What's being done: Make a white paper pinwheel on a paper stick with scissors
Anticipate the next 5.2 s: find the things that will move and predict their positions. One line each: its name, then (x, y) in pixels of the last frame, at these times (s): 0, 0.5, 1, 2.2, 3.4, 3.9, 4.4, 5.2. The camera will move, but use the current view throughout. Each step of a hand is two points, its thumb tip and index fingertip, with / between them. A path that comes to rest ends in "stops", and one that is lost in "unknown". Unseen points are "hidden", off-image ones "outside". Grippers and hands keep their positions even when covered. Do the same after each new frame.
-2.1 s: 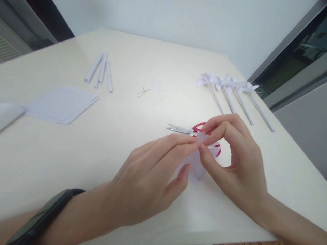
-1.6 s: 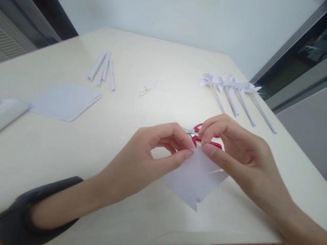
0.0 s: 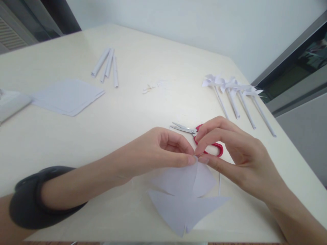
white paper square with diagonal cuts: (188, 194) (188, 194) (189, 194) (183, 192) (164, 182) (163, 186) (164, 187) (166, 188)
left hand: (197, 160)/(198, 166) (197, 163)/(197, 169) (198, 160)/(196, 165) (197, 153)/(194, 158) (188, 148)/(195, 147) (189, 151)/(195, 152) (189, 149)/(195, 154) (187, 148)/(197, 152)
right hand: (200, 160)/(197, 157) (199, 161)/(198, 161) (200, 159)/(199, 158) (199, 152)/(198, 154) (200, 148)/(200, 145) (199, 149)/(199, 146) (199, 153)/(201, 151) (199, 152)/(202, 149)

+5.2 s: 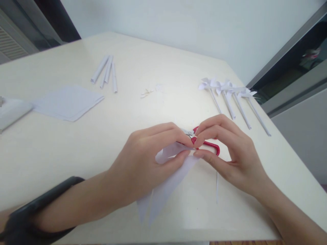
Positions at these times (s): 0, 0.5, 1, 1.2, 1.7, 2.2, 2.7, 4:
white paper square with diagonal cuts: (165, 188) (166, 189) (166, 188) (165, 188) (166, 190) (165, 188) (164, 180) (174, 165)
left hand: (184, 149)/(193, 152) (187, 150)/(194, 156) (185, 149)/(192, 151) (186, 150)/(190, 151) (187, 150)/(193, 154) (187, 149)/(192, 151) (182, 145)/(187, 146) (183, 136)/(184, 146)
right hand: (195, 153)/(197, 149) (196, 151)/(196, 148) (195, 151)/(199, 146) (195, 152)/(197, 147) (197, 149)/(196, 149) (198, 149)/(198, 147) (200, 141)/(201, 142) (196, 142)/(196, 144)

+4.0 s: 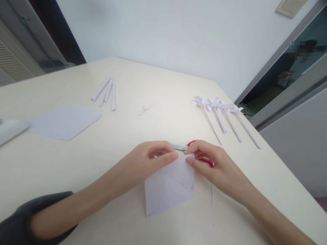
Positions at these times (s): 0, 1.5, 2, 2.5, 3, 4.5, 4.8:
white paper square with diagonal cuts: (169, 184) (186, 196) (184, 195) (181, 194) (180, 193) (180, 206) (178, 203)
left hand: (177, 153)/(178, 163) (181, 168)/(178, 183) (178, 169)/(174, 183) (181, 166)/(171, 183) (180, 168)/(174, 183) (182, 167)/(177, 186) (179, 166)/(174, 183)
right hand: (190, 159)/(189, 161) (190, 167)/(182, 169) (186, 166)/(184, 167) (184, 166)/(185, 167) (186, 161)/(186, 166) (184, 166)/(188, 172) (186, 163)/(187, 170)

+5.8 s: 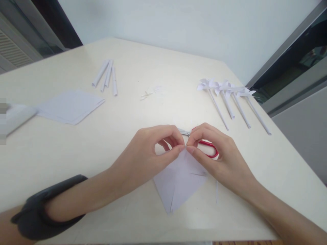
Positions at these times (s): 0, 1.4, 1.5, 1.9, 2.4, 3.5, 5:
white paper square with diagonal cuts: (179, 177) (195, 195) (194, 193) (193, 190) (188, 184) (181, 188) (182, 186)
left hand: (182, 148)/(184, 152) (191, 163)/(194, 170) (191, 164)/(194, 171) (192, 162)/(193, 168) (185, 151)/(183, 145) (185, 157)/(186, 144) (186, 157)/(187, 150)
right hand: (190, 148)/(191, 152) (195, 161)/(198, 164) (195, 162)/(198, 165) (198, 164)/(196, 161) (193, 148)/(190, 153) (189, 149)/(193, 157) (189, 150)/(195, 157)

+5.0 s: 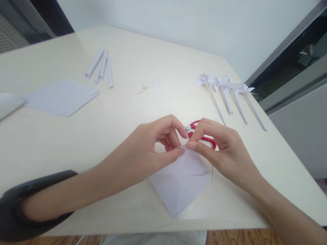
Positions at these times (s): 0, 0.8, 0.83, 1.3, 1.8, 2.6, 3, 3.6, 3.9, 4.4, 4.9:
white paper square with diagonal cuts: (180, 178) (178, 176) (178, 176) (178, 175) (185, 182) (186, 181) (185, 192) (189, 190) (187, 189) (187, 189) (184, 192)
left hand: (184, 150)/(185, 143) (182, 145)/(184, 147) (182, 144)/(184, 147) (185, 144)/(185, 148) (191, 146)/(187, 151) (190, 152)/(190, 156) (193, 159)/(189, 161) (187, 157)/(192, 159) (186, 159)/(194, 162) (185, 158)/(200, 162) (186, 156)/(196, 161)
right hand: (187, 143)/(193, 150) (191, 142)/(190, 147) (191, 142)/(190, 147) (189, 144)/(188, 149) (196, 145)/(191, 150) (193, 150)/(192, 149) (194, 156)/(195, 155) (196, 154)/(194, 156) (197, 156)/(195, 158) (198, 158)/(200, 160) (199, 157)/(198, 161)

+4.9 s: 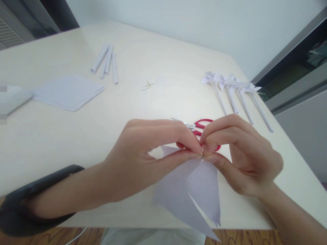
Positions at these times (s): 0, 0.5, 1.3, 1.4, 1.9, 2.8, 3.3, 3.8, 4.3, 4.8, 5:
white paper square with diagonal cuts: (190, 191) (183, 182) (158, 178) (158, 176) (150, 169) (153, 175) (153, 174) (154, 164) (159, 161) (161, 160) (161, 158)
red-handled scissors: (195, 127) (195, 127) (194, 124) (194, 124) (194, 118) (202, 133) (201, 137) (200, 137) (200, 137) (199, 137) (202, 134)
left hand: (193, 155)/(203, 160) (199, 152)/(205, 151) (192, 134)/(191, 140) (191, 133)/(190, 138) (191, 130)/(190, 134) (193, 133)/(190, 133) (187, 136)/(190, 132) (189, 136)/(189, 133) (187, 134)/(187, 132) (193, 130)/(189, 130) (192, 126)/(186, 127)
right hand: (206, 155)/(205, 159) (203, 148)/(203, 149) (207, 131)/(201, 124) (210, 131)/(204, 124) (203, 133)/(205, 124) (192, 149)/(205, 134) (190, 151)/(204, 136) (191, 150)/(205, 138) (203, 147)/(208, 137) (202, 147)/(209, 141) (200, 147)/(210, 141)

